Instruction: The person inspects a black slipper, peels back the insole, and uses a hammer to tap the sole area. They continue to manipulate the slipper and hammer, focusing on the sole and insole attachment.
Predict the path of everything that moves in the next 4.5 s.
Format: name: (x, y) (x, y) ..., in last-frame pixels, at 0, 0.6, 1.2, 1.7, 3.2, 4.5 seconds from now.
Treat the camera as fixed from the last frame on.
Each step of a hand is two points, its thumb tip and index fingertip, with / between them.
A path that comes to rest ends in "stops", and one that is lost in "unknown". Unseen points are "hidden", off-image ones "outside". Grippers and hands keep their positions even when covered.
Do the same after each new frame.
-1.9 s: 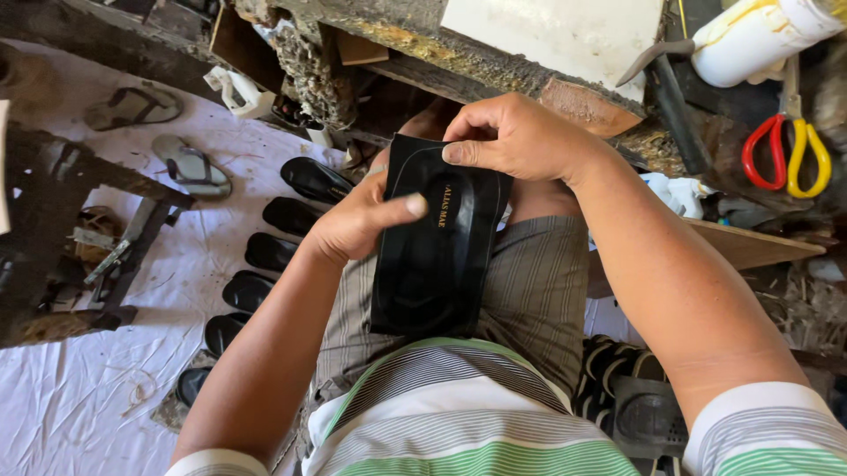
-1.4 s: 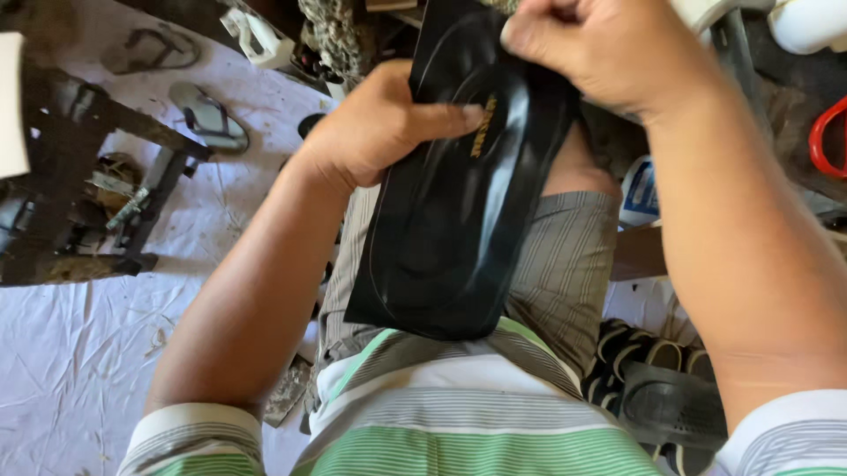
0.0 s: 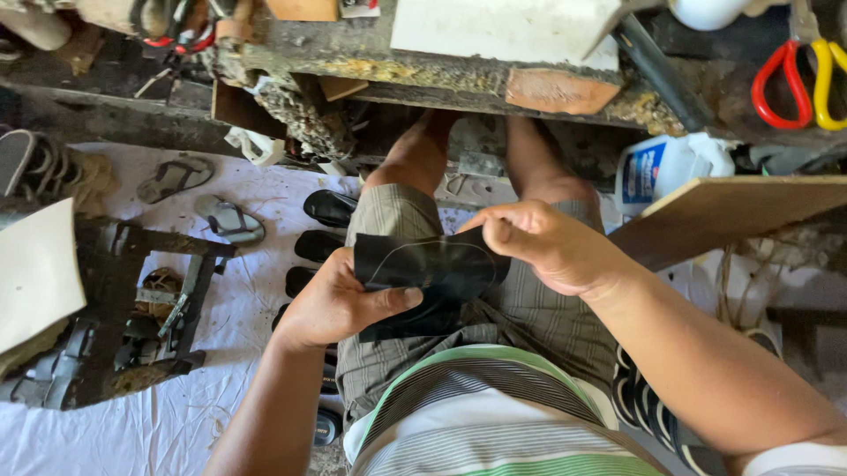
black leather-covered slipper sole: (426, 280) (440, 296) (426, 295) (436, 310) (404, 293) (436, 284)
left hand: (414, 298)/(421, 287) (430, 332)/(444, 307) (407, 331)/(416, 311) (420, 342)/(433, 306) (380, 311)/(384, 274) (408, 282)/(405, 229)
right hand: (475, 210)/(460, 236) (446, 267)/(452, 269) (472, 246)/(455, 258) (421, 264)/(427, 272) (403, 232)/(405, 259) (453, 246)/(458, 265)

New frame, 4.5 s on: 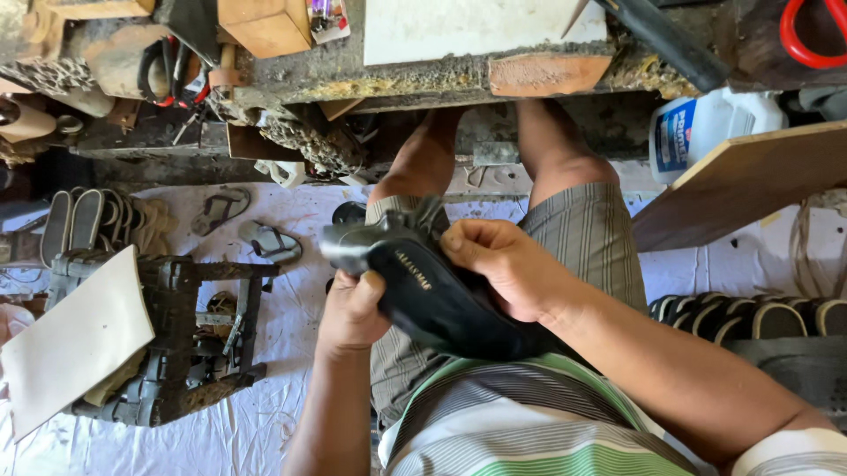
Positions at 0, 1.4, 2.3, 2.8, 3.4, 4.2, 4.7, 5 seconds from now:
black leather-covered slipper sole: (430, 294) (454, 283) (462, 286) (445, 270) (446, 271) (447, 271) (456, 282) (457, 283)
left hand: (406, 292)/(400, 239) (442, 283)/(433, 257) (446, 278)/(440, 253) (430, 271)/(420, 246) (443, 280)/(431, 248) (445, 283)/(435, 251) (449, 289)/(442, 252) (451, 291)/(443, 253)
right hand: (438, 255)/(445, 274) (481, 233)/(448, 220) (461, 221)/(468, 232) (496, 250)/(494, 255) (482, 280)/(496, 290) (466, 276)/(471, 268) (468, 248)/(469, 252) (460, 237)/(461, 242)

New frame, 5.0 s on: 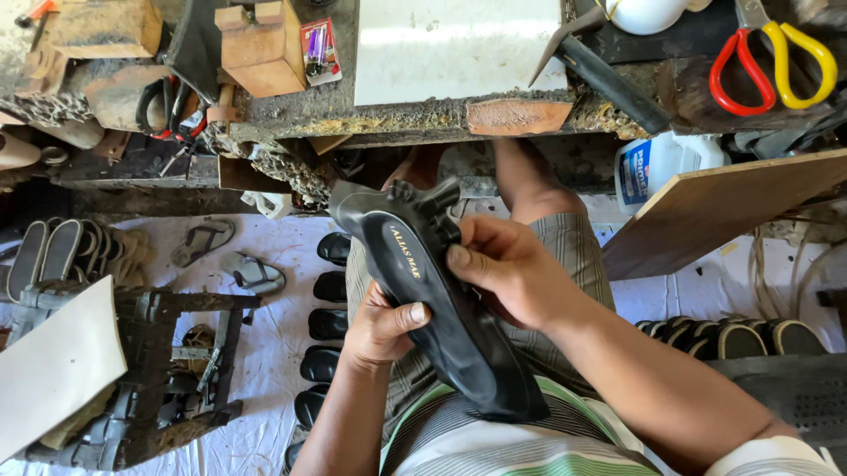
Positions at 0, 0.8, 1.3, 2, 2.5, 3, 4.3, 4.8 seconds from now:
black leather-covered slipper sole: (443, 304) (442, 305) (463, 298) (450, 309) (394, 212) (393, 205) (392, 218) (388, 211)
left hand: (437, 313)/(430, 277) (432, 307)/(433, 273) (454, 286)/(462, 261) (436, 308)/(447, 282) (394, 261)/(408, 231) (399, 217)/(405, 212) (384, 222)/(406, 220) (394, 225)/(413, 220)
right hand: (446, 259)/(447, 263) (445, 282)/(443, 269) (478, 255)/(476, 245) (543, 229)/(493, 193) (479, 258)/(479, 225) (471, 258)/(482, 247) (459, 281)/(452, 267) (434, 285)/(450, 265)

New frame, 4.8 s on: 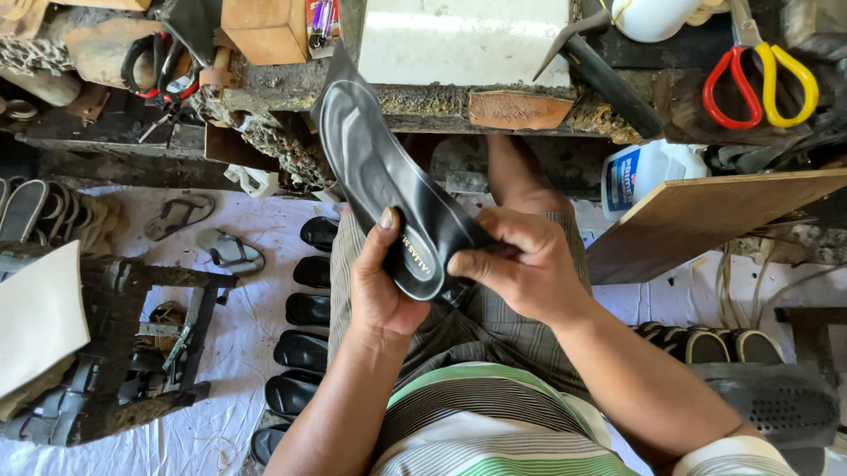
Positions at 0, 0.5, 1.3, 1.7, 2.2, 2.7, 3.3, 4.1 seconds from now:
black leather-covered slipper sole: (390, 192) (378, 195) (360, 185) (352, 174) (366, 185) (368, 189) (364, 195) (363, 197)
left hand: (394, 207)/(413, 204) (380, 212)/(398, 215) (373, 224)/(383, 220) (370, 236)/(398, 210) (365, 206)/(388, 197) (363, 193)/(386, 198) (357, 212)/(376, 220) (364, 223)/(369, 214)
right hand: (433, 269)/(450, 250) (429, 261)/(430, 256) (420, 254)/(433, 266) (452, 254)/(455, 262) (454, 256)/(458, 263) (430, 267)/(431, 237) (423, 260)/(430, 275) (422, 238)/(429, 254)

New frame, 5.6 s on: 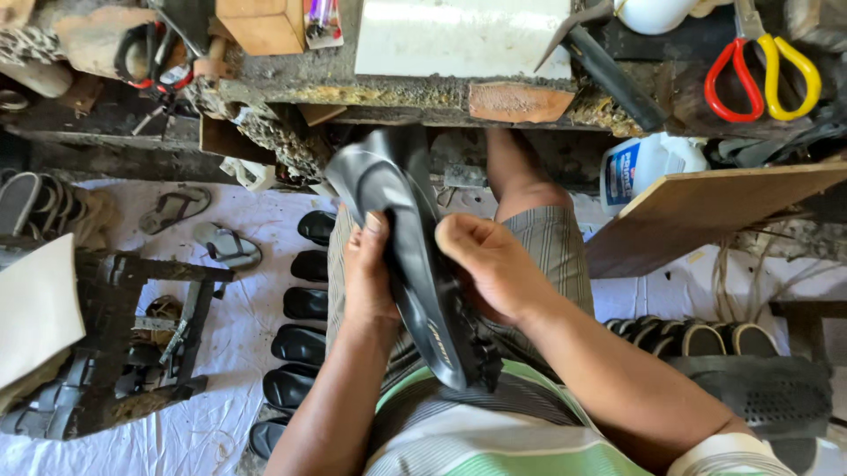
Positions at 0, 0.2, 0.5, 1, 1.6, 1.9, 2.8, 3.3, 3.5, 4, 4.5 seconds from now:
black leather-covered slipper sole: (417, 258) (404, 240) (405, 247) (401, 247) (402, 247) (395, 250) (421, 245) (428, 254) (427, 259) stops
left hand: (378, 210)/(387, 214) (367, 200)/(375, 205) (363, 200)/(374, 203) (361, 202)/(368, 208) (362, 198)/(392, 198) (356, 205)/(382, 204) (401, 211)/(398, 199) (420, 227)/(408, 206) (426, 232)/(412, 216) (437, 249)/(414, 225) (441, 262)/(414, 240)
right hand: (446, 229)/(435, 245) (452, 261)/(440, 252) (438, 268)/(441, 276) (439, 270)/(442, 262) (432, 274)/(426, 267) (427, 295)/(431, 296) (468, 235)/(446, 216) (473, 265)/(450, 239) (485, 261)/(470, 233) (491, 269)/(473, 271) (495, 266)/(492, 268)

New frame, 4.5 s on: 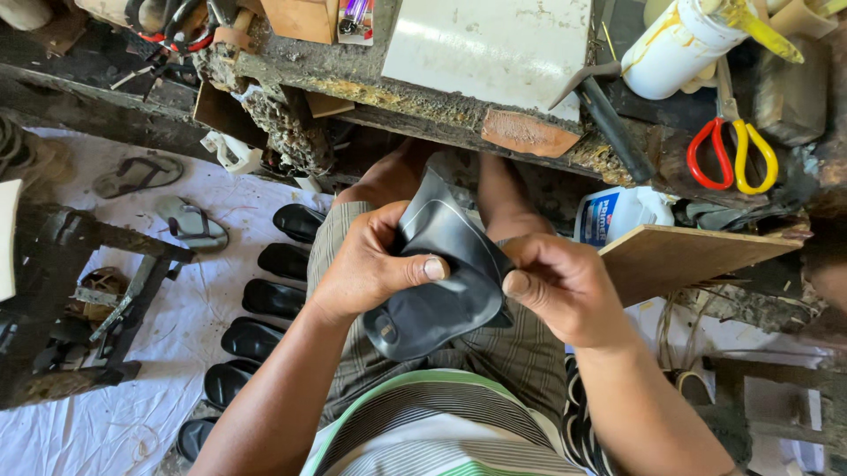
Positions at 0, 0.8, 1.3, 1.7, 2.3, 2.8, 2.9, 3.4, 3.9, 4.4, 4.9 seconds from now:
black leather-covered slipper sole: (439, 271) (430, 272) (421, 259) (410, 198) (409, 186) (410, 187) (414, 184) (414, 171) (408, 162) stops
left hand: (456, 269)/(430, 245) (453, 291)/(420, 251) (389, 217)/(435, 230) (375, 181)/(418, 192) (391, 154)/(401, 159) (392, 157)/(367, 150) (396, 154)/(371, 148) (400, 164)/(370, 144) (398, 173)/(370, 134) (401, 185)/(368, 141) (408, 191)/(360, 139)
right hand: (504, 281)/(499, 283) (487, 291)/(483, 302) (436, 313)/(447, 308) (443, 277)/(450, 281) (432, 264)/(453, 276) (427, 274)/(441, 250) (436, 268)/(441, 253) (434, 269)/(449, 234) (420, 274)/(436, 245) (434, 260)/(444, 254) (426, 267)/(440, 251)

